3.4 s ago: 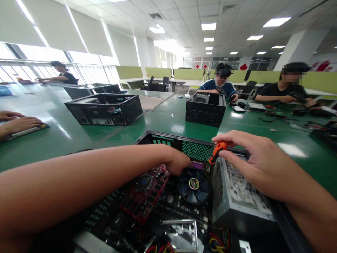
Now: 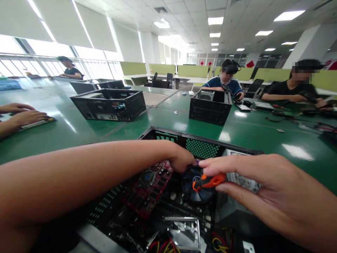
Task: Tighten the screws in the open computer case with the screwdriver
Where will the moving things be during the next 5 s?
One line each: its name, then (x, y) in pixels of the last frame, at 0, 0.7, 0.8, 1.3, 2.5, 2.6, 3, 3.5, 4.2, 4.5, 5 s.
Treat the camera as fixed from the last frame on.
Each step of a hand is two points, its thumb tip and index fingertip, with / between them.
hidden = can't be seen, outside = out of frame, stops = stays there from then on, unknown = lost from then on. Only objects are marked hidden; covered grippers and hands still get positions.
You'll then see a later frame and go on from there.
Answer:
orange and black screwdriver: (204, 183) (202, 186) (203, 186) (208, 170) (226, 151) (226, 152) (226, 152) (227, 154) (224, 154) (222, 152) (227, 155)
right hand: (220, 178)/(199, 180) (214, 187)/(207, 187) (213, 187)/(208, 186) (229, 165)/(211, 162) (235, 145)/(222, 142) (231, 146)/(222, 145) (231, 145)/(219, 143) (226, 152)/(236, 158) (226, 151)/(228, 155) (231, 150)/(217, 145) (233, 149)/(217, 145)

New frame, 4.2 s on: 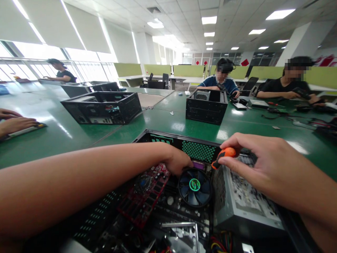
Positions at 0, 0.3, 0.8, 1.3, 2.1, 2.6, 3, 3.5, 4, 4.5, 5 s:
orange and black screwdriver: (220, 159) (217, 157) (222, 159) (213, 155) (214, 169) (215, 180) (212, 182) (193, 186) (189, 189) (191, 191) (193, 183)
left hand: (181, 176)/(184, 179) (181, 177)/(184, 180) (181, 177)/(185, 180) (179, 176)/(183, 179) (179, 177)/(182, 181) (178, 178)/(182, 181) (179, 178)/(181, 182) (175, 179)/(181, 180) stops
right hand: (222, 156)/(223, 159) (226, 154)/(212, 150) (228, 154)/(212, 149) (221, 150)/(207, 146) unknown

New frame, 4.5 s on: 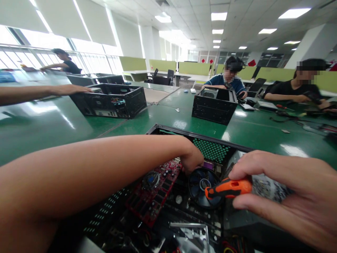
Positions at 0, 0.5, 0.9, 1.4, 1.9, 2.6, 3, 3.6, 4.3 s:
orange and black screwdriver: (220, 190) (224, 182) (252, 148) (244, 151) (240, 153) (240, 151) (240, 155) (255, 178) (247, 180)
right hand: (233, 199)/(222, 180) (242, 181)/(231, 174) (268, 144)/(249, 138) (256, 144)/(238, 137) (250, 147)/(234, 144) (250, 146)/(232, 141) (242, 154)/(239, 155) (272, 171)/(250, 166) (251, 176)/(240, 171)

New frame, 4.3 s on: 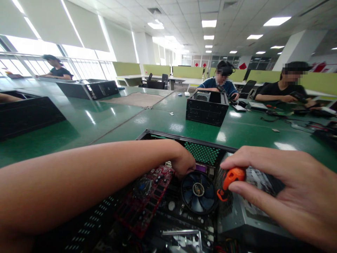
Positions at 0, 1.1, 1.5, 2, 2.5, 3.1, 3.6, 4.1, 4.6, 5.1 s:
orange and black screwdriver: (227, 186) (206, 195) (202, 194) (203, 195) (212, 174) (221, 156) (219, 157) (219, 158) (227, 157) (233, 190)
right hand: (230, 181)/(222, 176) (225, 204)/(206, 195) (218, 198)/(202, 198) (217, 203)/(204, 199) unknown

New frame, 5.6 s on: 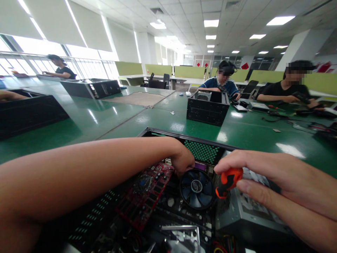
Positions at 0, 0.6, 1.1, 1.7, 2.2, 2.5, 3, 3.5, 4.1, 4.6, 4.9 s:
orange and black screwdriver: (225, 185) (226, 187) (230, 192) (211, 197) (207, 191) (207, 193) (206, 190) (217, 178) (223, 155) (219, 156) (224, 155)
right hand: (232, 179)/(210, 174) (228, 184)/(217, 180) (226, 192)/(240, 190) (230, 197)/(215, 192) (224, 188)/(209, 185) (227, 190)/(213, 190) (225, 186)/(210, 187) (231, 179)/(221, 171) (231, 149)/(217, 143) (225, 150)/(214, 146) (223, 149)/(228, 154)

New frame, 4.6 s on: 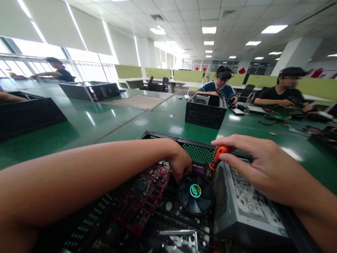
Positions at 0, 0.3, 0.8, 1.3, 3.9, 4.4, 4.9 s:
orange and black screwdriver: (216, 159) (221, 158) (218, 158) (220, 153) (205, 201) (202, 197) (203, 201)
right hand: (222, 153)/(211, 149) (220, 152)/(225, 156) (219, 153)/(217, 153) (227, 151)/(214, 143) (220, 206)/(208, 199) (221, 202)/(207, 197) (216, 210)/(207, 198)

